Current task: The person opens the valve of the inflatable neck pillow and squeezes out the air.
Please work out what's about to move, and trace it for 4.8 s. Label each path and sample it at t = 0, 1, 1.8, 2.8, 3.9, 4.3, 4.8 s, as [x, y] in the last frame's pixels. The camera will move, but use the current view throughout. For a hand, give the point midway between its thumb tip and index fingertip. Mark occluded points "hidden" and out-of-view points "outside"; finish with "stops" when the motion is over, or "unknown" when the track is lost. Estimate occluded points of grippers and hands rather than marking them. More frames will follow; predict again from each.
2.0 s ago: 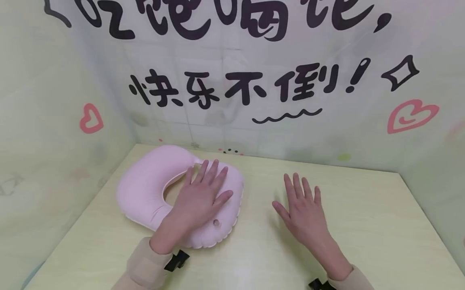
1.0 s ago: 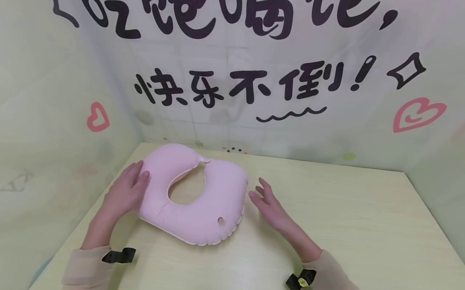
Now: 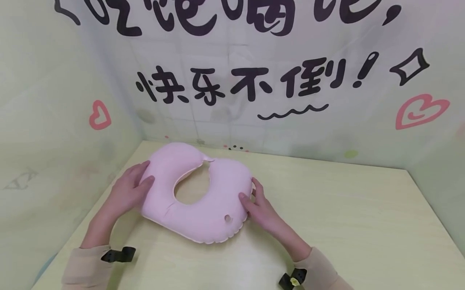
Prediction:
pink inflatable neck pillow: [192, 210] [218, 210] [239, 211] [253, 210] stops
left hand: [144, 169] [171, 175] [193, 183] [203, 187] [220, 174] stops
right hand: [240, 186] [266, 184] [288, 181] [311, 179] [307, 206] [310, 202] [315, 201]

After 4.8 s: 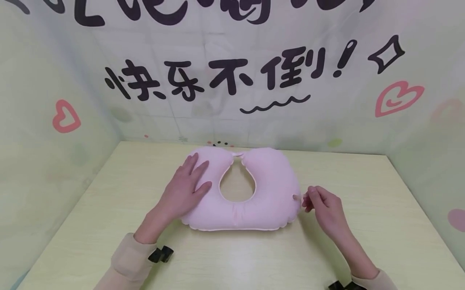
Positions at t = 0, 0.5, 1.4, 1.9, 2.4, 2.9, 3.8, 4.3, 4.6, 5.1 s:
pink inflatable neck pillow: [239, 208] [241, 208] [249, 208] stops
left hand: [201, 172] [198, 171] [229, 156] [229, 159] unknown
right hand: [300, 194] [300, 181] [254, 154] [255, 161] [257, 165] [256, 166] [256, 169] [258, 173] stops

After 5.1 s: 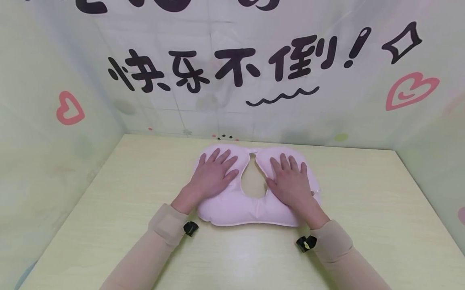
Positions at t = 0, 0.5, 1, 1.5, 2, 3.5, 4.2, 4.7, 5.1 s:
right hand: [264, 168] [270, 157] [265, 168] [263, 175] unknown

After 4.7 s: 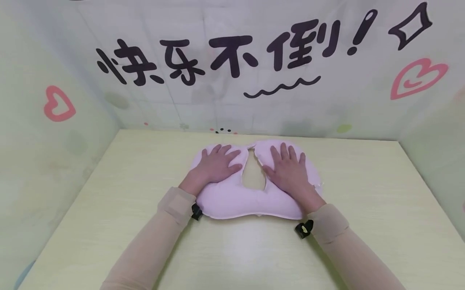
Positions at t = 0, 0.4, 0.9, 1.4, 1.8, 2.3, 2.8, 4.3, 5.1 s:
left hand: [233, 157] [237, 140] [240, 154] unknown
right hand: [262, 156] [258, 139] [255, 153] unknown

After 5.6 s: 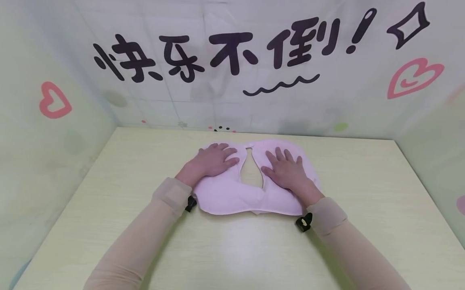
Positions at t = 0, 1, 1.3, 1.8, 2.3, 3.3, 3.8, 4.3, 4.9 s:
left hand: [231, 154] [231, 155] [230, 160] [231, 160] [231, 158] [233, 167] [233, 168] [236, 179] [232, 188]

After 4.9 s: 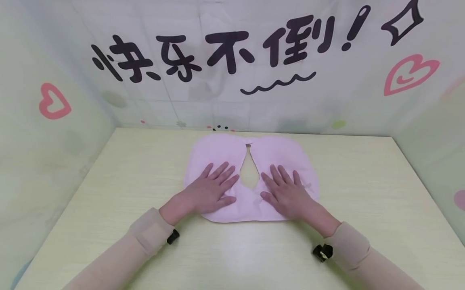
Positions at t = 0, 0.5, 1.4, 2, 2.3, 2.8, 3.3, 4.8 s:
left hand: [230, 186] [230, 188] [239, 217] [236, 212] [236, 198] [233, 165] [232, 169] [229, 142]
right hand: [257, 184] [256, 185] [246, 215] unknown

